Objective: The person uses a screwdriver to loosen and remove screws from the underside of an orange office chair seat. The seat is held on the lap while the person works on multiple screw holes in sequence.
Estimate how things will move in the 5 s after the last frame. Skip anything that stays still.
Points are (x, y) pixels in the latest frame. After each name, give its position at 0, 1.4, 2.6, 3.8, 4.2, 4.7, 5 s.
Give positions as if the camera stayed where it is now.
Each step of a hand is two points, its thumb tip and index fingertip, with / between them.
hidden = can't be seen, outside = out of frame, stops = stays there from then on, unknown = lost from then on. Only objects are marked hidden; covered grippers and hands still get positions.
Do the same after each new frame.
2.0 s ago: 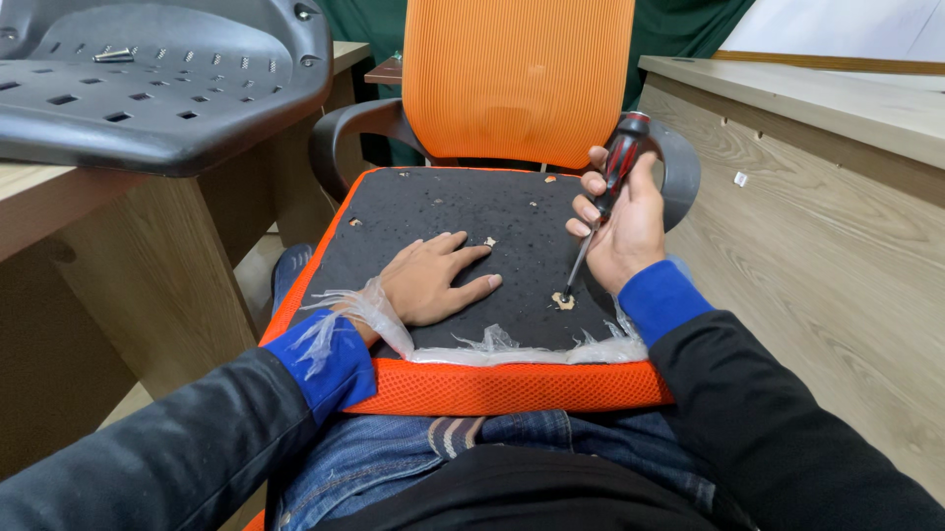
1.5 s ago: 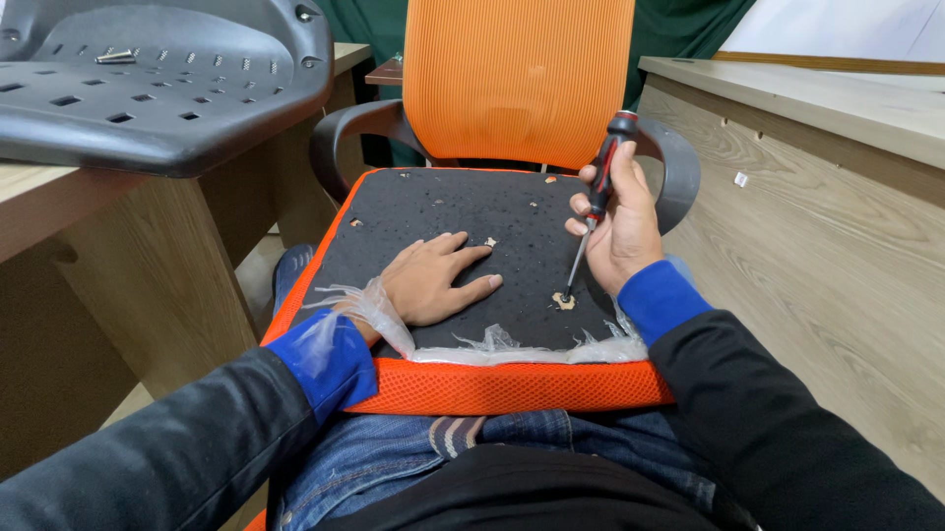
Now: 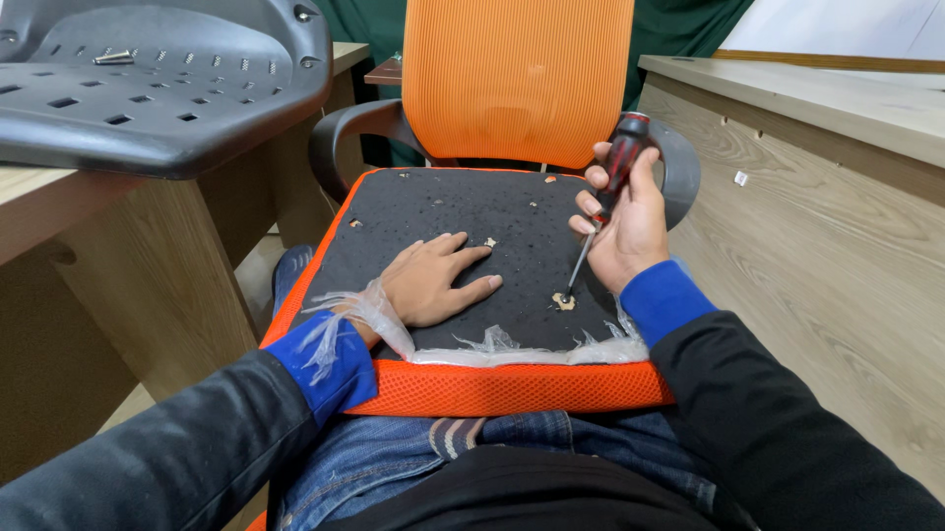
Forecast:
right hand: (658, 143)/(601, 151) (658, 142)/(602, 153) (664, 145)/(602, 158) (638, 142)/(604, 150) (657, 144)/(603, 155) (665, 145)/(603, 149) (669, 144)/(607, 152)

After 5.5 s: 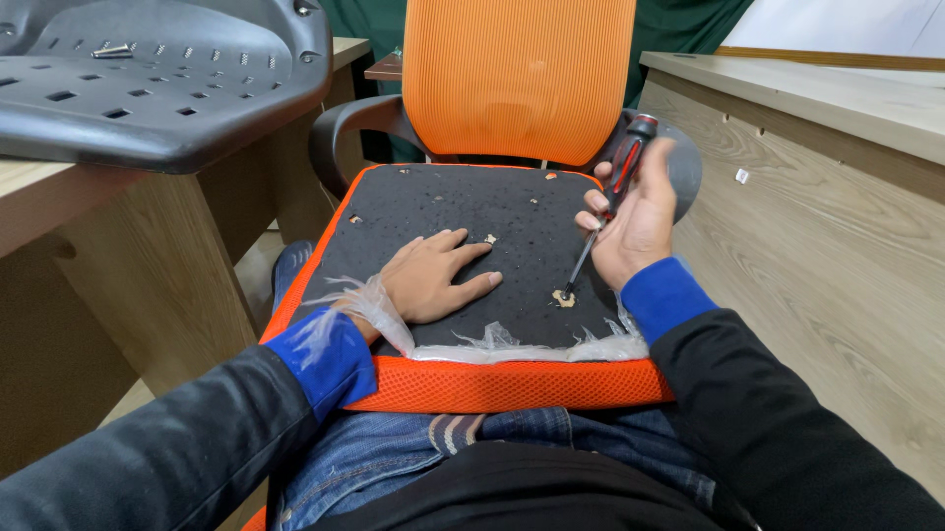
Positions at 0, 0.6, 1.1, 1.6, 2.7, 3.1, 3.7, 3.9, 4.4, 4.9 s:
left hand: (492, 283)/(483, 247) (492, 282)/(483, 247) (493, 280)/(483, 244) (493, 280)/(483, 245) (429, 251)/(377, 221) (415, 280)/(411, 242) (437, 260)/(392, 230) (462, 291)/(454, 245) (432, 362)/(488, 309) (478, 315)/(469, 258)
right hand: (673, 150)/(622, 163) (671, 145)/(612, 150) (664, 140)/(620, 153) (669, 140)/(608, 145) (675, 143)/(622, 157) (669, 141)/(617, 155) (680, 141)/(623, 157) (673, 142)/(614, 150) (678, 140)/(626, 157) (670, 147)/(614, 154)

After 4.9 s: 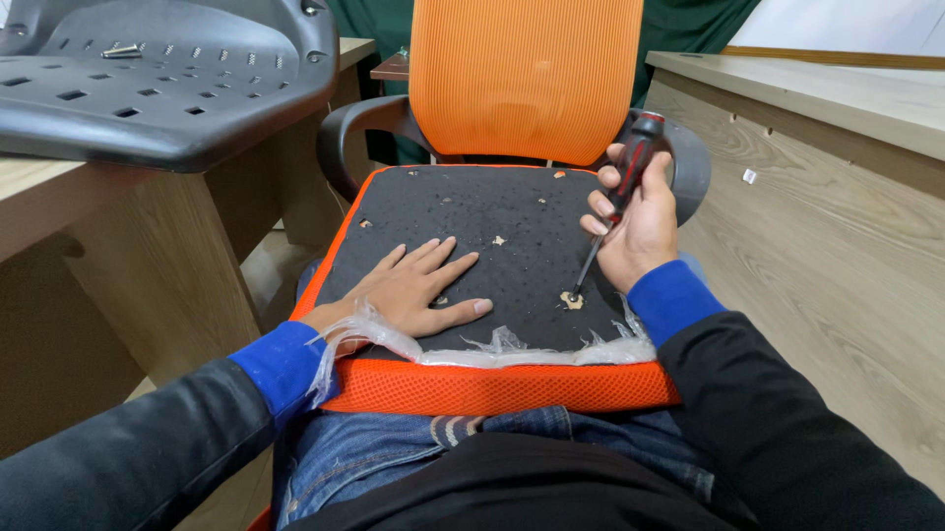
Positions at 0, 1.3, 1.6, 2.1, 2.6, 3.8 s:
left hand: (478, 314)/(469, 257) (431, 366)/(492, 304) (447, 345)/(489, 303) (466, 304)/(480, 268) (454, 279)/(468, 254) (458, 283)/(470, 254)
right hand: (671, 146)/(614, 152) (678, 141)/(622, 148) (680, 143)/(621, 150) (693, 144)/(631, 153) (679, 138)/(620, 145) (680, 139)/(635, 155)

